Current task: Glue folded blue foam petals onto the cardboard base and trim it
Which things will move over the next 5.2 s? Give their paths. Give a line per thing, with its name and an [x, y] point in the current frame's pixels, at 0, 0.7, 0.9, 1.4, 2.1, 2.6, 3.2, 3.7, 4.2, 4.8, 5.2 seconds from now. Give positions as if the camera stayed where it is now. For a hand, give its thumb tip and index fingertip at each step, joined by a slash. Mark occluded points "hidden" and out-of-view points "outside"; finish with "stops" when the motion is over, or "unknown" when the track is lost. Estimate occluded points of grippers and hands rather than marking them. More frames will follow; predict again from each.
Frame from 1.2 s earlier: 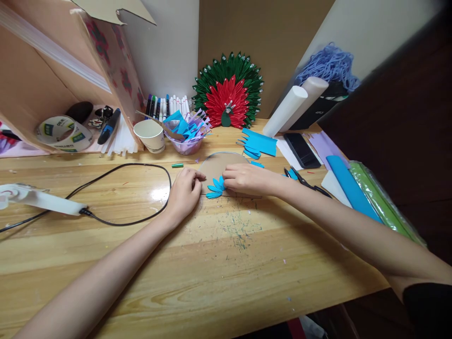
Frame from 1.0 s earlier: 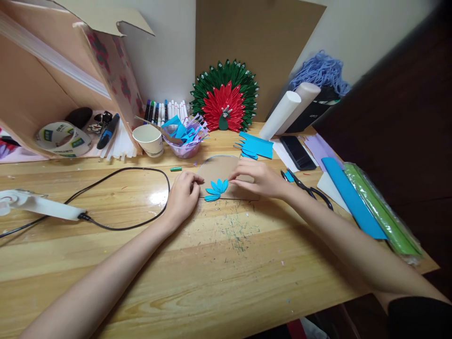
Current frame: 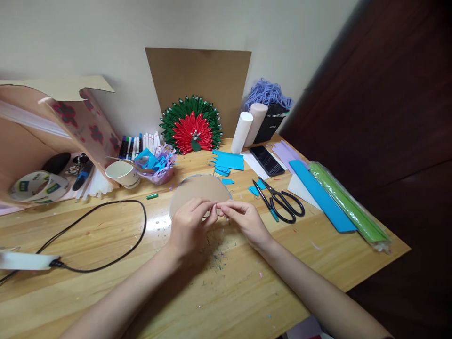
left hand: [214, 208]/[217, 208] [155, 221]/[154, 218] [176, 220]/[167, 210] [176, 216]/[177, 216] [175, 219]/[178, 216] [175, 219]/[177, 216] [174, 219]/[177, 215] stops
right hand: [222, 208]/[216, 207] [230, 200]/[230, 200] [230, 200]/[231, 196] [225, 206]/[221, 199] [215, 217]/[204, 206] [214, 216]/[204, 204] [217, 217]/[203, 206] [215, 223]/[202, 212] [215, 220]/[205, 212] [212, 215]/[200, 199] [216, 211]/[210, 188]

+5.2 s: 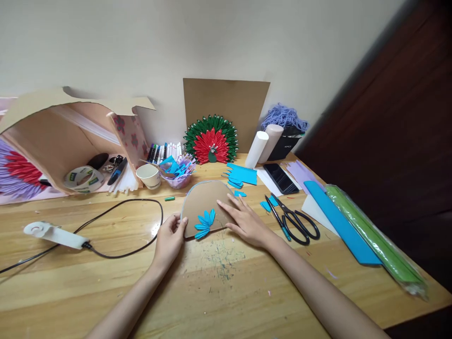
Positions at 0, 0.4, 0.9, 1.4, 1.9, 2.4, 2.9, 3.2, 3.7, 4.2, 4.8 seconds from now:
blue foam petal: [212, 217] [210, 213] [207, 208] stops
blue foam petal: [240, 194] [240, 194] [240, 194] [241, 197] [243, 201] [246, 200] [248, 199] [248, 203] stops
left hand: [189, 217]/[189, 215] [187, 215]/[187, 216] [188, 207]/[184, 199] [244, 195]/[247, 196] [248, 195]/[245, 193] [245, 194]/[244, 191] [250, 198]/[245, 193] [251, 200]/[247, 196] [249, 201]/[250, 203] stops
right hand: [228, 219]/[224, 196] [233, 210]/[232, 188] [260, 197]/[258, 198] [269, 191]/[266, 188] [248, 199]/[246, 198] [244, 205]/[249, 198] [254, 199]/[256, 196] [254, 200]/[251, 198] [252, 203]/[249, 203] stops

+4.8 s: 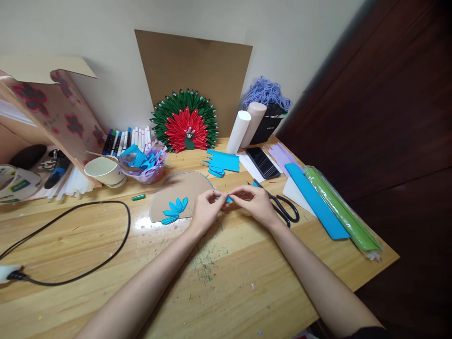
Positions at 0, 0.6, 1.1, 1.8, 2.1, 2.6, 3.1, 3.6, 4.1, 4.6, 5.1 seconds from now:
right hand: [231, 197]/[229, 196] [232, 199]/[232, 199] [234, 202]/[231, 201] [235, 196]/[233, 196] [234, 196]/[234, 196] [231, 199]/[237, 195] [236, 195]/[243, 192] [233, 195]/[238, 193] [234, 200]/[233, 198] [235, 200]/[234, 200] [235, 201]/[231, 202]

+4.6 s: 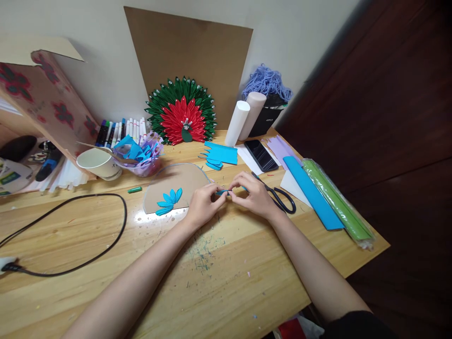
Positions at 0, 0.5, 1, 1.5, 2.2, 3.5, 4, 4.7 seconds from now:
left hand: [226, 194]/[229, 195] [227, 192]/[229, 193] [227, 190]/[228, 193] [226, 190]/[228, 191] [218, 181]/[226, 191] [228, 192]/[225, 192] [227, 194]/[224, 194] [223, 188]/[220, 185]
right hand: [232, 192]/[231, 192] [232, 193]/[228, 194] [231, 193]/[226, 195] [229, 190]/[230, 190] [235, 187]/[232, 187] [229, 190]/[235, 186] [227, 194]/[235, 188] [233, 187]/[242, 183]

